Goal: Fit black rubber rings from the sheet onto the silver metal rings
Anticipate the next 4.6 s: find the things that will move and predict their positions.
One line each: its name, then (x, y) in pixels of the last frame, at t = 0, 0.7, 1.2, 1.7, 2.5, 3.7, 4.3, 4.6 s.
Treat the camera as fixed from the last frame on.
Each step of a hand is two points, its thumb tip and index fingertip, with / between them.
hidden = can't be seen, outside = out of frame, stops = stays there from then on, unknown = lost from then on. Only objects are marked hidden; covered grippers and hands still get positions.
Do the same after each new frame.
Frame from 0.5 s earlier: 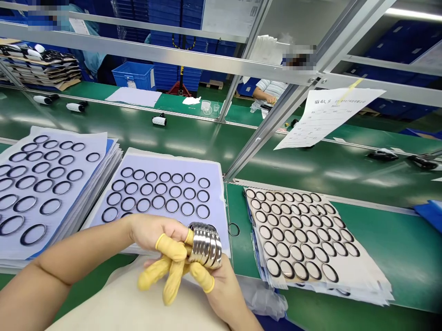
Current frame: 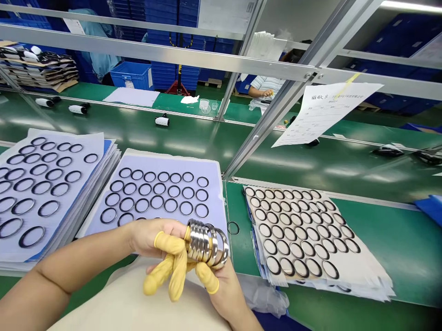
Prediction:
first stack of silver rings: (207, 245) (206, 240) (206, 242) (211, 244) (203, 268) (178, 255) (176, 251) (173, 254)
single black and silver ring: hidden (255, 233) (240, 227) (240, 223) stops
left hand: (183, 246)/(196, 266) (189, 248)/(219, 264) (193, 252)/(216, 264) (201, 255)/(201, 273) (200, 266)/(200, 280) (173, 249)/(177, 263) (156, 243)/(153, 255) (142, 302)/(158, 304)
right hand: (198, 267)/(176, 251) (240, 242)/(238, 229) (237, 225)/(237, 223) (202, 262)/(188, 258) (180, 316)/(185, 236) (168, 292)/(161, 256) (161, 282)/(146, 270) (160, 298)/(154, 250)

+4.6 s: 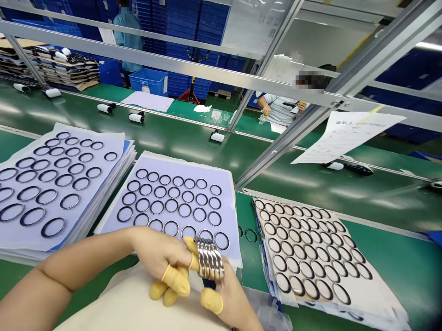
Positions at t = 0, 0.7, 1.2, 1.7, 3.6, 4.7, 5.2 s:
first stack of silver rings: (209, 259) (207, 272) (193, 253) (200, 215) hidden hidden hidden
second stack of silver rings: hidden hidden hidden hidden hidden (213, 200) (199, 220)
single black and silver ring: hidden hidden hidden hidden hidden (170, 183) (184, 216)
left hand: (190, 303)/(197, 308) (201, 271)/(199, 267) (185, 246)/(182, 253) (189, 215)/(199, 220) (153, 219)/(159, 209) (162, 178)/(162, 187) (173, 206)/(172, 218)
right hand: (205, 301)/(186, 253) (201, 322)/(193, 239) (177, 285)/(183, 233) (195, 226)/(186, 224) (169, 171)/(170, 166) (222, 190)/(210, 198) (212, 211)/(204, 218)

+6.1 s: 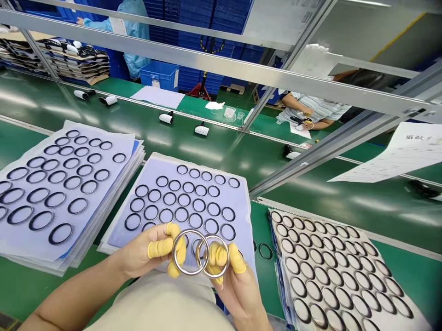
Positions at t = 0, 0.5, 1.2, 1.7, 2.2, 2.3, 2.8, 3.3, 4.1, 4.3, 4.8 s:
second stack of silver rings: (213, 257) (206, 253) (218, 191) (209, 196) (210, 214) (209, 216) (213, 197) (206, 186) (211, 214) (210, 217) (208, 219)
single black and silver ring: hidden hidden (161, 182) (175, 183) (178, 213) (179, 215) hidden hidden hidden hidden hidden
single black and silver ring: hidden hidden hidden hidden hidden hidden hidden (173, 184) (185, 199) (189, 212) hidden
left hand: (175, 241)/(173, 252) (163, 239)/(169, 247) (170, 184)/(168, 179) (168, 181)/(168, 189) (163, 206)/(165, 213) (162, 206)/(166, 214) (175, 191)/(178, 191) (175, 188)/(175, 184) (173, 192)/(177, 200) (177, 202)/(180, 210) (187, 200)/(189, 204)
right hand: (231, 241)/(219, 263) (224, 241)/(215, 264) (215, 189)/(215, 188) (215, 196)/(211, 203) (220, 217)/(213, 220) (221, 219)/(212, 219) (199, 198)/(197, 199) (205, 185)/(204, 186) (220, 218)/(212, 217) (218, 222)/(209, 223) (216, 230)/(212, 232)

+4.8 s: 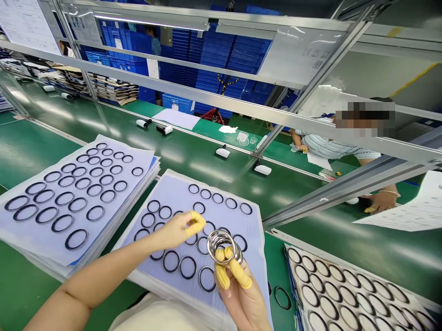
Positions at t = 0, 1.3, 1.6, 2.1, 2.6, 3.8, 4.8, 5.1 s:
second stack of silver rings: (223, 246) (219, 285) (219, 297) outside outside outside outside outside
single black and silver ring: hidden hidden hidden hidden hidden hidden outside (283, 298)
left hand: (201, 223)/(202, 227) (209, 270)/(201, 269) (201, 284)/(214, 263) outside outside outside outside (288, 298)/(291, 300)
right hand: (232, 260)/(227, 262) (228, 299)/(214, 296) (201, 325)/(197, 315) outside/(282, 325) outside outside outside outside

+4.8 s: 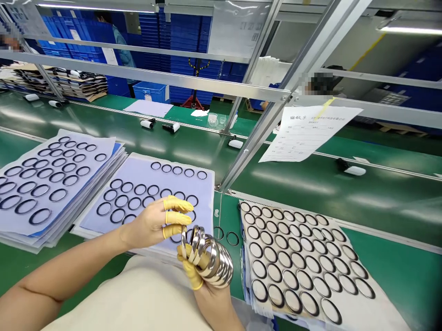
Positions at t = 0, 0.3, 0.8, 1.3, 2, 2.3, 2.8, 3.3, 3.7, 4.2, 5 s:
second stack of silver rings: (210, 257) (261, 268) (272, 284) (239, 265) (208, 271) (214, 282) (208, 287) (208, 271) (213, 278) (208, 271) (202, 262)
single black and silver ring: (184, 243) (200, 218) (230, 234) hidden hidden hidden hidden hidden hidden hidden hidden
left hand: (183, 227)/(190, 225) (202, 217)/(205, 219) (233, 236)/(233, 232) (211, 254)/(234, 230) (203, 256)/(215, 260) (213, 269)/(235, 272) (206, 270)/(227, 262) (197, 297)/(182, 304) (191, 313)/(204, 324) (191, 250)/(199, 294) (203, 274)/(196, 268)
right hand: (184, 264)/(179, 248) (228, 259)/(227, 249) (247, 274)/(242, 264) (214, 265)/(209, 255) (184, 295)/(174, 288) (194, 295)/(187, 288) unknown

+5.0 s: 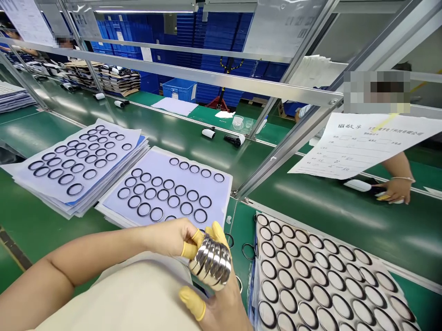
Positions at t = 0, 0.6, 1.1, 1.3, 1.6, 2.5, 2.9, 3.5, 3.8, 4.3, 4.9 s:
second stack of silver rings: (211, 262) (211, 261) (211, 264) (214, 261) (214, 264) (213, 266) (219, 275) (212, 272) (218, 260) (223, 265) (224, 262)
left hand: (211, 274)/(204, 267) (207, 254)/(204, 271) (207, 258)/(208, 272) (205, 252)/(210, 266) (204, 249)/(211, 264) (208, 256)/(212, 259) (209, 262)/(219, 277) (206, 262)/(209, 267) (203, 253)/(210, 260) (193, 275)/(222, 280) (197, 295)/(221, 323)
right hand: (182, 292)/(199, 243) (236, 312)/(204, 274) (227, 323)/(191, 275) (228, 315)/(194, 267) (224, 315)/(193, 271) (214, 298)/(190, 284) (203, 296)/(199, 284) (212, 302)/(190, 309) (207, 284)/(189, 277) (204, 277)/(198, 263) (206, 270)/(196, 260)

